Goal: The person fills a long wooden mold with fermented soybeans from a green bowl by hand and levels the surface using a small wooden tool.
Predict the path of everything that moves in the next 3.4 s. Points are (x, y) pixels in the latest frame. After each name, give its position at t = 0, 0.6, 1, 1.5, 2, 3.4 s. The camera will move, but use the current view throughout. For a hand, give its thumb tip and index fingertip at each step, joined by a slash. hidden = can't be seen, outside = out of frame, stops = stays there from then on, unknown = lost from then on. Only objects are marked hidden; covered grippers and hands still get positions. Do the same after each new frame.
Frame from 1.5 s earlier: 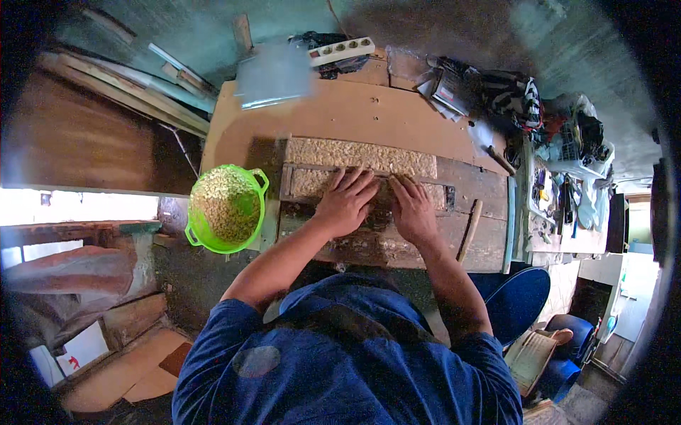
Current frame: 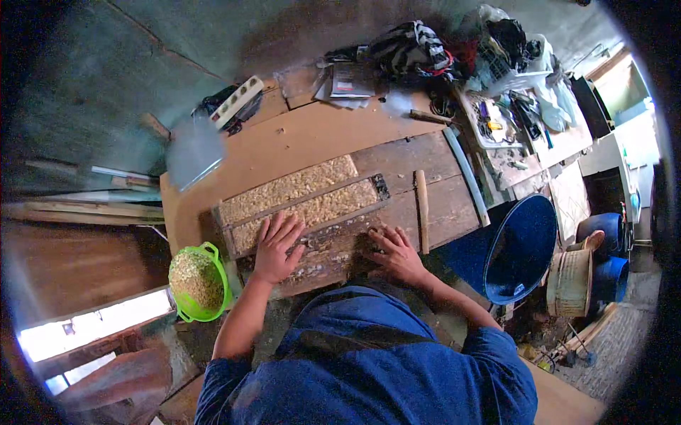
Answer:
small dark wooden leveling tool: (409, 139) (409, 139) (411, 141) (409, 143) (408, 146) (300, 224)
right hand: (373, 270)/(366, 251) (412, 166)/(416, 157) (411, 141)/(414, 136) (417, 135)/(418, 133) (413, 142)/(411, 140) (318, 216)/(317, 212)

